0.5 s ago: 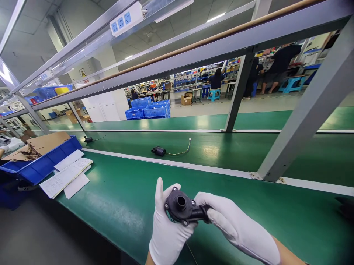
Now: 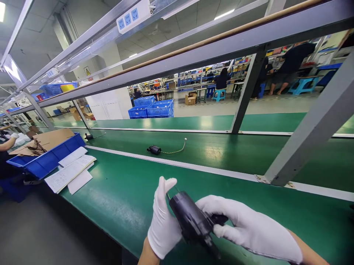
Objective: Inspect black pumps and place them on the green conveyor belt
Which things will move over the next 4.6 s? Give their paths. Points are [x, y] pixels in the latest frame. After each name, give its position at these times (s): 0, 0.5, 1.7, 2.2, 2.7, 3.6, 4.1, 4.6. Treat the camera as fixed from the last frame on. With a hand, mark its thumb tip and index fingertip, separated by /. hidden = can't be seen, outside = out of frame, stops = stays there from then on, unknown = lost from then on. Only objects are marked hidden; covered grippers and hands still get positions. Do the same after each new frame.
black pump with wire lead: [191, 217] [202, 180] hidden [268, 165] [268, 165] [268, 165] [219, 152] [177, 147]
black pump with wire lead: hidden hidden outside outside outside [209, 198] [202, 197] [168, 176]
left hand: [183, 207]/[163, 179] [156, 194]/[156, 185] unknown
right hand: [207, 227]/[199, 220] [223, 170]/[217, 188] unknown

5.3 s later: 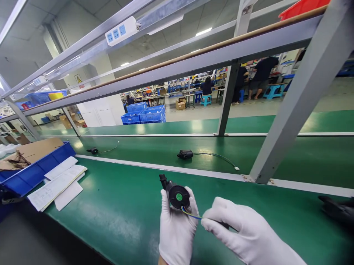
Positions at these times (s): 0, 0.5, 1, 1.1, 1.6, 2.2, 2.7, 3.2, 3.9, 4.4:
black pump with wire lead: [177, 196] [173, 208] [175, 219] [177, 222] [188, 219] [189, 221] [186, 213] [186, 212] [190, 218] [197, 182]
left hand: [163, 190]/[173, 186] [157, 199]/[175, 189] [158, 216]/[178, 196] [159, 220]/[179, 197] [195, 225]/[156, 189] [194, 227]/[158, 189] [196, 223]/[157, 185] [199, 225]/[158, 185] [166, 204]/[141, 184] [150, 202]/[141, 192]
right hand: [204, 218]/[210, 230] [198, 245]/[215, 248] unknown

